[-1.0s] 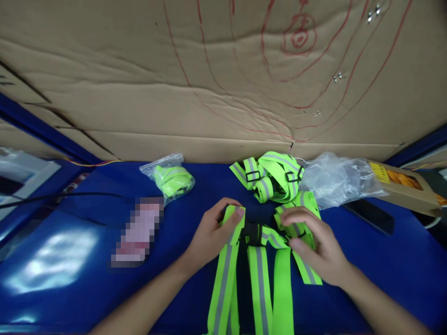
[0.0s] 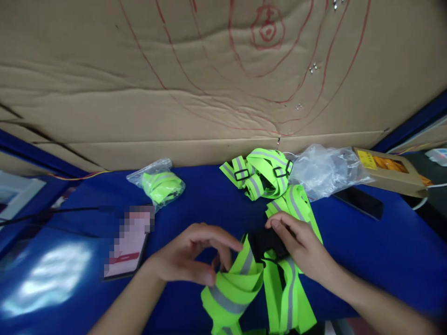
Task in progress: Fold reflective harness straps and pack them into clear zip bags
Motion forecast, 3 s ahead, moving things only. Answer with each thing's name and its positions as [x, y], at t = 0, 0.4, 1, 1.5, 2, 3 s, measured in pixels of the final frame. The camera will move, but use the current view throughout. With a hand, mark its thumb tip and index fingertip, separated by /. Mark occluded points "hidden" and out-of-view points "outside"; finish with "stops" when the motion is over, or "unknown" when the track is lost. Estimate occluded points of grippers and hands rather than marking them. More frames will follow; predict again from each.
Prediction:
neon green reflective harness with black buckle: [258, 279] [265, 264] [276, 282] [260, 281] [256, 267] [248, 276]
left hand: [212, 283]/[238, 247] [236, 279]/[245, 224] outside/[218, 296] [226, 333]/[219, 302] [205, 311]/[189, 289] [243, 220]/[242, 213]
right hand: [273, 219]/[267, 228] [281, 211]/[275, 215] [323, 221]/[312, 218] [302, 149]/[283, 152] [288, 152]/[276, 156] [250, 222]/[249, 216]

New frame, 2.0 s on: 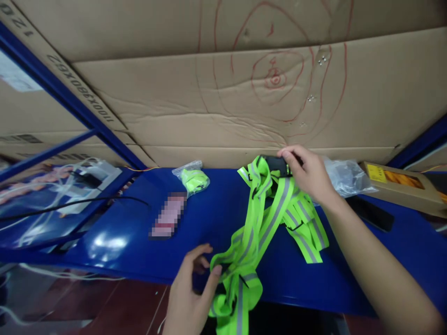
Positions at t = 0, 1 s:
neon green reflective harness with black buckle: [255, 233] [250, 253]
left hand: [216, 260]/[206, 247] [251, 211]/[251, 206]
right hand: [284, 153]/[277, 157] [256, 209]/[256, 207]

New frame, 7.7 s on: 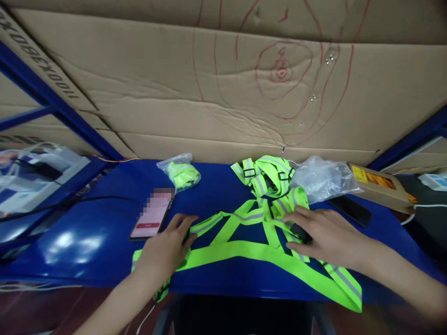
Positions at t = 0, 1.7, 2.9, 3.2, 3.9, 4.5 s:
neon green reflective harness with black buckle: [244, 244] [259, 246] [257, 238] [258, 240] [263, 244] [271, 248]
left hand: [192, 232]/[196, 220] [196, 223]/[197, 219] [254, 248]/[236, 224] [239, 248]/[238, 232] [242, 253]/[258, 233] [259, 257]/[269, 240]
right hand: [289, 239]/[283, 219] [352, 255]/[344, 238] [263, 232]/[271, 213] [275, 231]/[264, 209] [277, 258]/[263, 231] [279, 254]/[264, 238]

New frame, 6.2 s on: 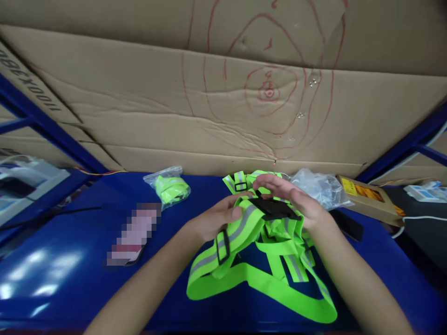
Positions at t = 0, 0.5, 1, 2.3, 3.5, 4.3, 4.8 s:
neon green reflective harness with black buckle: [258, 237] [254, 248] [244, 240] [253, 233] [250, 249] [248, 240] [247, 249]
left hand: [238, 214]/[262, 203] [243, 231]/[250, 223] unknown
right hand: [293, 191]/[259, 181] [254, 185]/[249, 193] [268, 201]/[247, 214] [261, 198]/[256, 202] [248, 219]/[246, 209] [246, 201]/[244, 198] [244, 229]/[234, 210]

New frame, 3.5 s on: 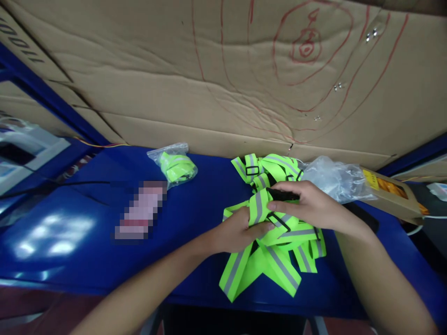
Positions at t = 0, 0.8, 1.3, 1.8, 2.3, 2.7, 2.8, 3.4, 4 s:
neon green reflective harness with black buckle: [265, 237] [264, 229] [262, 237] [256, 232] [267, 237] [253, 240] [252, 241] [268, 235] [269, 221]
left hand: [276, 225]/[284, 213] [278, 240]/[282, 231] [271, 239]/[276, 232] [274, 242]/[278, 232] [281, 254]/[286, 271] [274, 236]/[281, 249] unknown
right hand: [266, 207]/[261, 195] [265, 187]/[259, 183] [262, 217]/[248, 195] [256, 214]/[254, 188] [267, 192]/[263, 187] [256, 215]/[247, 192] [250, 224]/[246, 189] [271, 206]/[266, 204] [269, 197]/[264, 198]

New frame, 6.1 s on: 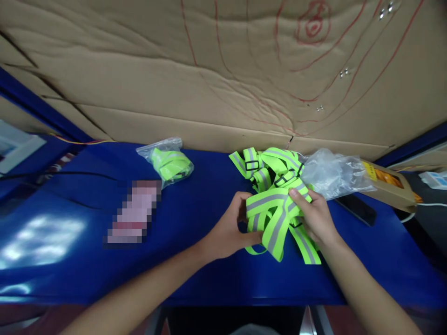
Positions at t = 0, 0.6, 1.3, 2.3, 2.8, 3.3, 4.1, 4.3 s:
neon green reflective harness with black buckle: [278, 212] [292, 196] [292, 196] [290, 204] hidden hidden [285, 205] [278, 212]
left hand: [268, 235]/[253, 207] [230, 199]/[237, 188] [232, 198]/[224, 187] [235, 235]/[256, 217] [247, 226]/[265, 204] [247, 263]/[270, 243] [233, 195]/[238, 178] [250, 199]/[245, 179]
right hand: [288, 192]/[285, 188] [316, 186]/[313, 183] [316, 184]/[315, 182] [321, 182]/[312, 182] unknown

